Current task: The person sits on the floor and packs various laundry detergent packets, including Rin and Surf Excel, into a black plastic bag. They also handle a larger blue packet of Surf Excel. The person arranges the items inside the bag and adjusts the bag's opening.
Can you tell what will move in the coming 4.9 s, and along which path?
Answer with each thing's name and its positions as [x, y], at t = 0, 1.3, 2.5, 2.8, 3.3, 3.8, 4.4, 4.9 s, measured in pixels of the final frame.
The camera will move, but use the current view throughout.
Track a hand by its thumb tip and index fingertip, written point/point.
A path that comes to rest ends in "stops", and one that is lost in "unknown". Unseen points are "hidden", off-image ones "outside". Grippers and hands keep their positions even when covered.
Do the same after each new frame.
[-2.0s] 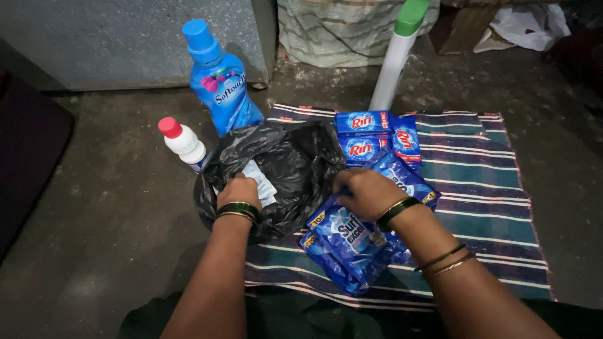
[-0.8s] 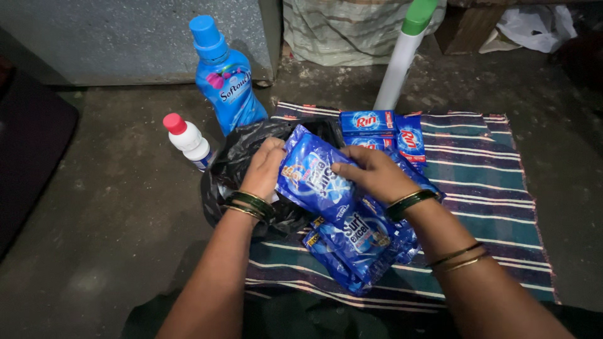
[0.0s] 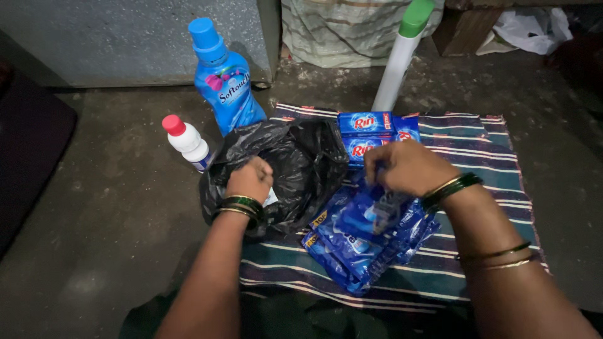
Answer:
blue Surf Excel packet: [375, 209] [364, 230] hidden hidden hidden hidden hidden hidden
blue Surf Excel packet: [268, 196] [262, 164] [350, 205] [371, 218] [371, 219] [370, 218] [365, 234] [372, 241]
left hand: [270, 178]/[269, 173] [232, 141]/[226, 139] [315, 169]/[317, 169] [311, 192]/[312, 195] [304, 209]/[304, 210] [306, 201]/[310, 206] [317, 233]/[322, 208] [328, 239]/[337, 202]
right hand: [382, 178]/[369, 181] [356, 191]/[344, 184] [354, 187]/[354, 176] [384, 204]/[385, 181] [388, 188]/[384, 174] [375, 200]/[383, 182] [368, 205]/[369, 184] [367, 208]/[371, 189]

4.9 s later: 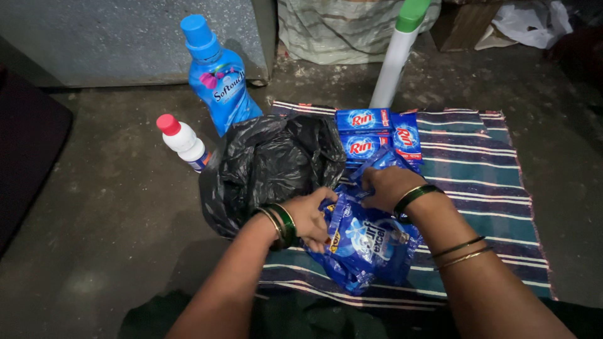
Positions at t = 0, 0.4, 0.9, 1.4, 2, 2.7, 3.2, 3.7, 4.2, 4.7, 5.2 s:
blue Surf Excel packet: [369, 239] [362, 224] [362, 225] [360, 227] [360, 225] [299, 167] [274, 179] [280, 168] [282, 162] stops
left hand: [325, 238]/[334, 201] [321, 198]/[319, 188] [329, 225]/[327, 213] [327, 223]/[302, 225] [341, 216]/[329, 210] [274, 149]/[277, 143] [259, 164]/[259, 162] [261, 165]/[253, 157] [267, 168]/[246, 145] [257, 185]/[250, 173] [260, 217]/[266, 197]
right hand: [365, 206]/[368, 187] [363, 206]/[363, 174] [362, 213]/[353, 174] [353, 217]/[349, 173] [355, 218]/[351, 172] [315, 183]/[318, 136] [314, 210]/[305, 181] [324, 214]/[315, 193] [324, 218]/[319, 210] [324, 217]/[318, 207] [314, 234]/[309, 214]

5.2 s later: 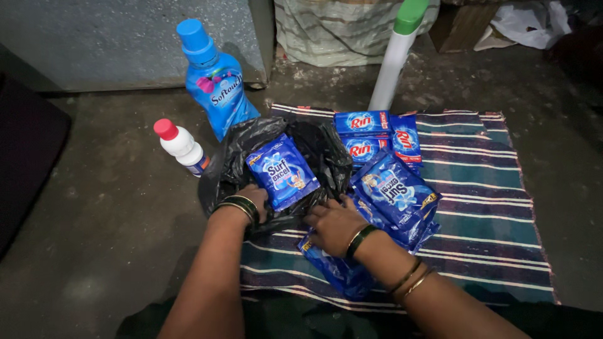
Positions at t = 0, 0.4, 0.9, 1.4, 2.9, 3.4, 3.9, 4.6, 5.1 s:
blue Surf Excel packet: [341, 261] [341, 261] [341, 261] [341, 261] [347, 250] [361, 250] [284, 180] [244, 189] [247, 187]
left hand: [259, 223]/[264, 202] [258, 225]/[268, 197] [263, 220]/[267, 191] [289, 203]/[309, 187] [313, 242]/[303, 232] [337, 235]/[327, 232] [267, 171]/[266, 159] [223, 184]/[214, 171] [230, 176]/[222, 165]
right hand: [312, 241]/[307, 220] [314, 241]/[308, 221] [315, 241]/[308, 222] [319, 223]/[309, 210] [352, 248]/[342, 215] [354, 238]/[359, 223] [317, 194]/[308, 179] [302, 219]/[288, 194] [307, 216]/[294, 194]

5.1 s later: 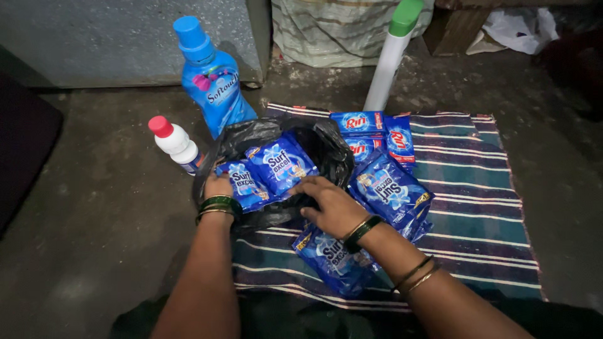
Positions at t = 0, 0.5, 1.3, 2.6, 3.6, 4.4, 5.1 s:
blue Surf Excel packet: [333, 255] [333, 255] [333, 255] [315, 216] [241, 183] stops
left hand: [226, 173]/[218, 162] [238, 173]/[214, 158] [252, 189]/[216, 146] [291, 180]/[298, 178] [221, 183]/[215, 183] [261, 194]/[253, 161] [310, 217]/[314, 209]
right hand: [304, 214]/[291, 192] [305, 212]/[293, 190] [314, 213]/[301, 191] [330, 193]/[341, 193] [311, 202]/[300, 188] [314, 224]/[309, 220] [354, 210]/[355, 215]

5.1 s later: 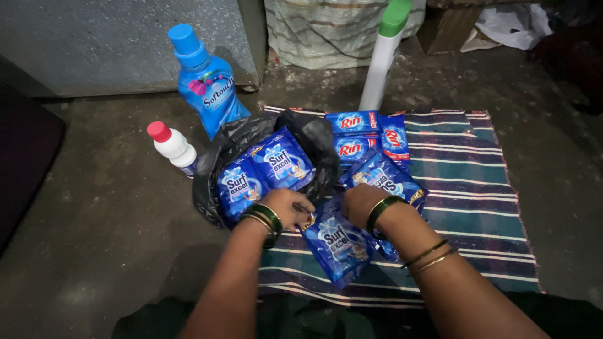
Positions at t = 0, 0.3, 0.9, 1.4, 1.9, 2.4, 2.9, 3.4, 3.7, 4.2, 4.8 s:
blue Surf Excel packet: [337, 244] [335, 249] [301, 199] [251, 182] [242, 184] [237, 185] stops
blue Surf Excel packet: [383, 184] [383, 184] [383, 184] [383, 184] [383, 184] [375, 196] [375, 188] [368, 171] [317, 209] [320, 213] [293, 214]
left hand: [306, 219]/[310, 212] [309, 234]/[306, 219] [280, 165]/[280, 158] [243, 180]/[228, 162] [274, 188]/[257, 156] [276, 198]/[266, 164] [291, 198]/[304, 171] [299, 188]/[303, 169] [311, 183]/[317, 163] [303, 185]/[305, 183] [285, 202]/[291, 185]
right hand: [349, 211]/[350, 215] [344, 224]/[341, 222] [322, 202]/[325, 191] [310, 199]/[302, 185] [317, 203]/[312, 192] [373, 176]/[366, 168] [386, 188]/[378, 169] [381, 169]/[379, 164] [336, 197]/[332, 196] [353, 183]/[339, 182] [337, 176]/[325, 168]

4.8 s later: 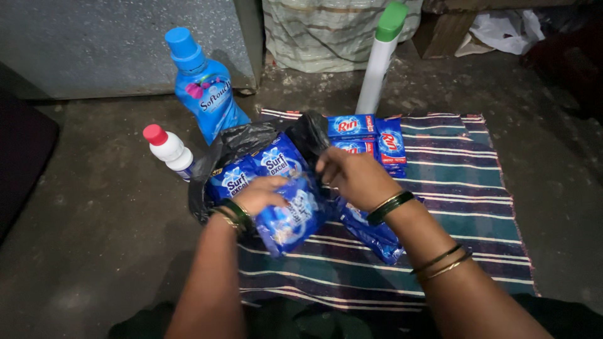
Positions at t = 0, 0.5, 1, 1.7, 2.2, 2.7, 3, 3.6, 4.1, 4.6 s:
blue Surf Excel packet: [291, 216] [260, 179] [239, 184] [238, 188] [238, 188] [238, 188] [238, 188] hidden hidden hidden
blue Surf Excel packet: [370, 228] [370, 228] [370, 228] [371, 208] [372, 210] [336, 235] [286, 201] [243, 183] [240, 179] [230, 188]
left hand: [283, 204]/[289, 187] [244, 187]/[230, 172] [282, 179]/[259, 144] [301, 183]/[310, 176] [338, 221]/[344, 194] [340, 227]/[349, 203] [272, 187]/[281, 170] [225, 188]/[223, 170] [264, 191]/[232, 163] [286, 176]/[266, 158]
right hand: [335, 178]/[323, 169] [328, 190]/[305, 167] [329, 194]/[308, 173] [376, 189]/[364, 181] [380, 194]/[379, 176] [341, 221]/[327, 205] [314, 186]/[304, 156] [322, 203]/[311, 182] [323, 204]/[310, 181] [351, 186]/[345, 183]

